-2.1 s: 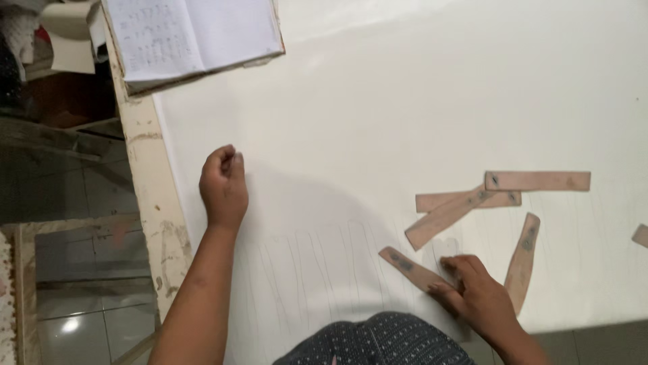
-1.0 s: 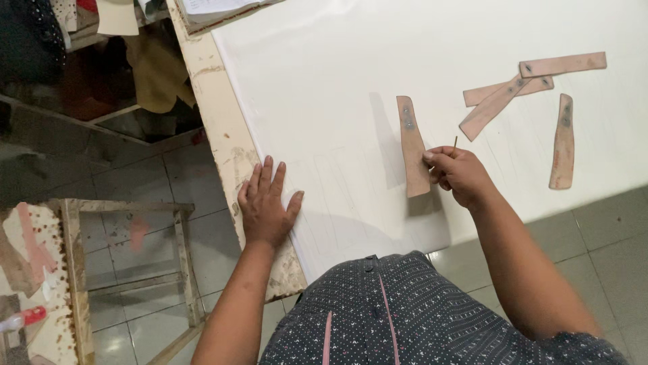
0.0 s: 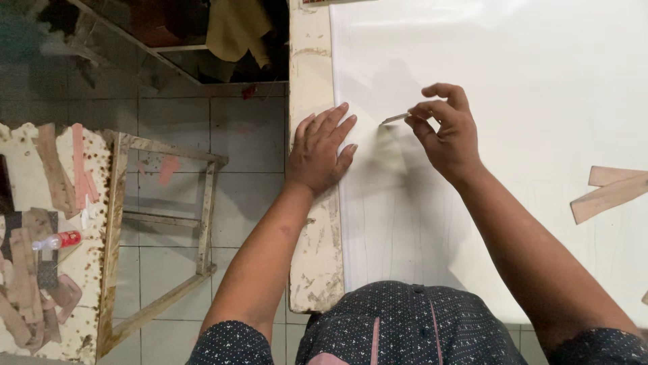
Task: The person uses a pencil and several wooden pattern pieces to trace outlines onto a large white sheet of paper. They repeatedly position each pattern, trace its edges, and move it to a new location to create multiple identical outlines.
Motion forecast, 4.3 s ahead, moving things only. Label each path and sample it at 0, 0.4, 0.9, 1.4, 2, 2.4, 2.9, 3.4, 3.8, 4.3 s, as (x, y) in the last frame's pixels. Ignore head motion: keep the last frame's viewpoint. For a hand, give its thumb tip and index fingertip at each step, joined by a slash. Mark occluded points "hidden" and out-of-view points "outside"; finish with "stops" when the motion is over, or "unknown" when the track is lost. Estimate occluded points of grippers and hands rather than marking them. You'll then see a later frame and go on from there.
tapered tan pattern piece with two holes: (395, 120) (360, 176) (369, 130) (367, 125) (366, 126) (368, 126) (368, 126) (367, 127) (370, 123) (373, 104)
thin yellow pencil: (450, 161) (413, 140) (395, 125) (392, 135) (392, 136) (393, 138) (393, 137) (392, 138) (387, 94) hidden
left hand: (353, 147)/(352, 116) (361, 159)/(376, 134) (356, 154)/(354, 116) (357, 149)/(357, 112) (357, 151)/(356, 118) (359, 153)/(358, 124) (359, 152)/(358, 124) (357, 154)/(359, 126) (385, 162)/(382, 139) (397, 172)/(393, 157)
right hand: (409, 119)/(412, 113) (391, 145)/(388, 155) (385, 136)/(389, 115) (375, 150)/(380, 116) (374, 153)/(381, 117) (375, 154)/(381, 119) (376, 154)/(381, 118) (375, 153)/(381, 119) (383, 102)/(380, 99) (358, 133)/(364, 133)

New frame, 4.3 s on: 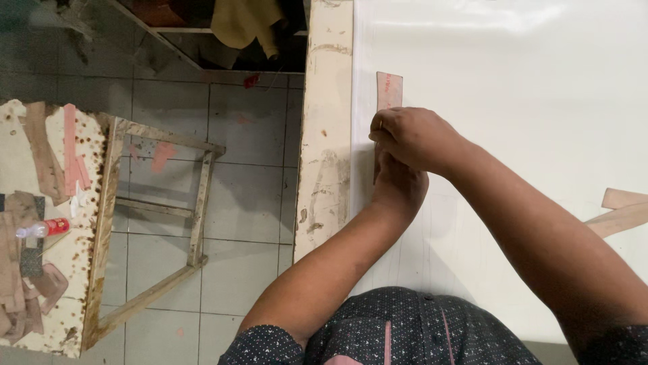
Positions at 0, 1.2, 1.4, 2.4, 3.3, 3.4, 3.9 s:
tapered tan pattern piece with two holes: (389, 103) (386, 126) stops
thin yellow pencil: hidden hidden (393, 171) (379, 186) (397, 151) (393, 153) (390, 168)
left hand: (408, 176)/(405, 160) (375, 165)/(389, 131) (377, 168)/(389, 130) (377, 162)/(386, 137) (377, 139)/(386, 137) stops
right hand: (375, 133)/(380, 133) (407, 132)/(407, 131) (397, 175)/(397, 171) (381, 192)/(381, 186) (399, 150)/(403, 146) (397, 155)/(399, 150) (393, 172)/(394, 167)

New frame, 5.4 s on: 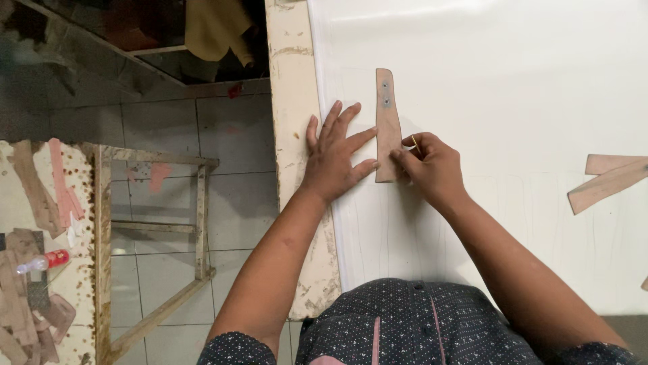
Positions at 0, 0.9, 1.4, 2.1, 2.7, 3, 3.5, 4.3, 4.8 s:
thin yellow pencil: (414, 143) hidden hidden (413, 116) (372, 166) (375, 131) (380, 64) (405, 175) (382, 179)
left hand: (376, 167)/(376, 134) (375, 165)/(376, 133) (375, 165)/(376, 138) (394, 174)/(392, 148) (415, 194)/(417, 176) (407, 187)/(409, 165) (393, 156)/(382, 121) (383, 161)/(386, 136) (382, 160)/(383, 138)
right hand: (398, 152)/(404, 148) (400, 160)/(399, 140) (400, 160)/(399, 141) (410, 122)/(406, 115) (368, 172)/(372, 170) (372, 143)/(374, 143) (376, 49)/(377, 57) (411, 180)/(410, 179) (388, 180)/(387, 177)

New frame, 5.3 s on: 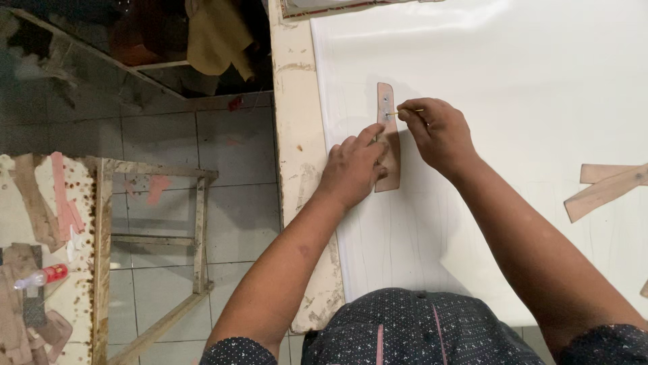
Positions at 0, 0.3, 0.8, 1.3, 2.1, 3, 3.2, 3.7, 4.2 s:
tapered tan pattern piece with two holes: (389, 137) (388, 137) (388, 135) (451, 150) (410, 130) (410, 133) (410, 133) (409, 133) (411, 120)
thin yellow pencil: (399, 113) (398, 100) (418, 135) (436, 165) (434, 146) (436, 150) (436, 149) (450, 135) (404, 143)
left hand: (384, 173)/(384, 154) (383, 172)/(384, 153) (383, 172)/(383, 151) (402, 168)/(409, 158) (402, 166)/(398, 124) (406, 171)/(401, 128) (405, 170)/(401, 128) (416, 177)/(406, 145) (414, 184)/(410, 160)
right hand: (403, 112)/(402, 109) (401, 98)/(400, 95) (417, 101)/(414, 114) (445, 159)/(426, 172) (421, 157)/(421, 143) (421, 164)/(421, 147) (421, 165)/(421, 148) (430, 121)/(429, 116) (401, 135)/(408, 137)

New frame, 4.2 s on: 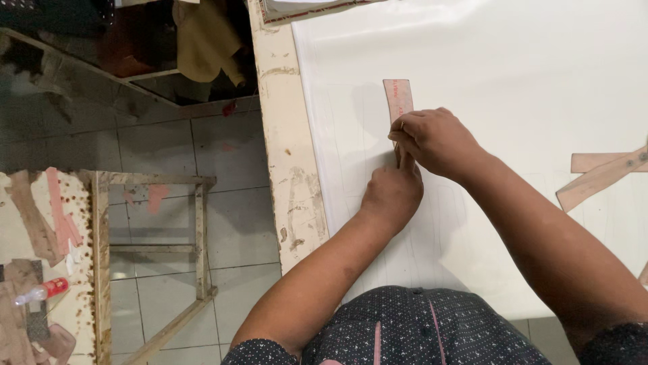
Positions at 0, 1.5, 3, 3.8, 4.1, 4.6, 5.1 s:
tapered tan pattern piece with two holes: (402, 118) (402, 131) (404, 133) (403, 134) (399, 135) (442, 131) (430, 132)
thin yellow pencil: (395, 142) (418, 168) (422, 157) (416, 170) (433, 128) (474, 125) (453, 145)
left hand: (408, 182)/(403, 157) (402, 171)/(404, 156) (398, 150)/(403, 141) (395, 155)/(402, 140) (394, 156)/(393, 124) (394, 153)/(391, 125) (417, 176)/(415, 130)
right hand: (391, 134)/(398, 135) (424, 169)/(424, 166) (424, 158)/(424, 155) (423, 167)/(421, 166) (424, 136)/(416, 134) (459, 123)/(453, 123) (448, 149)/(447, 137)

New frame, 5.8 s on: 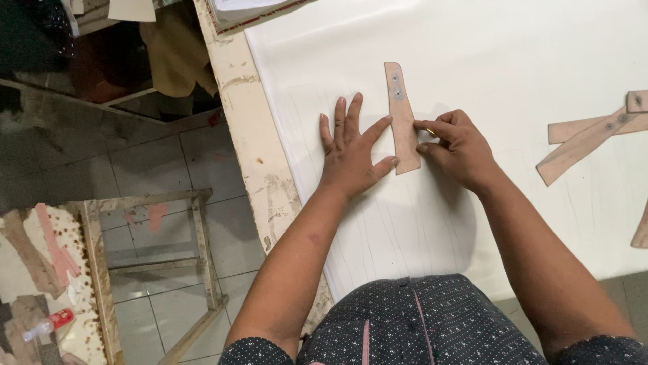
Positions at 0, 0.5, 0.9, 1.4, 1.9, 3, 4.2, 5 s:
thin yellow pencil: (430, 132) (430, 132) (430, 133) (430, 134) (430, 135) (385, 63) (430, 171) hidden
left hand: (396, 163)/(389, 120) (396, 163)/(389, 121) (397, 163)/(390, 122) (397, 166)/(390, 124) (401, 175)/(399, 143) (404, 170)/(405, 149) (397, 157)/(403, 146) (390, 130)/(394, 137)
right hand: (421, 148)/(416, 125) (421, 149)/(415, 125) (421, 149)/(415, 125) (422, 150)/(416, 127) (421, 152)/(416, 129) (384, 54)/(384, 55) (435, 176)/(436, 171) (403, 142)/(400, 137)

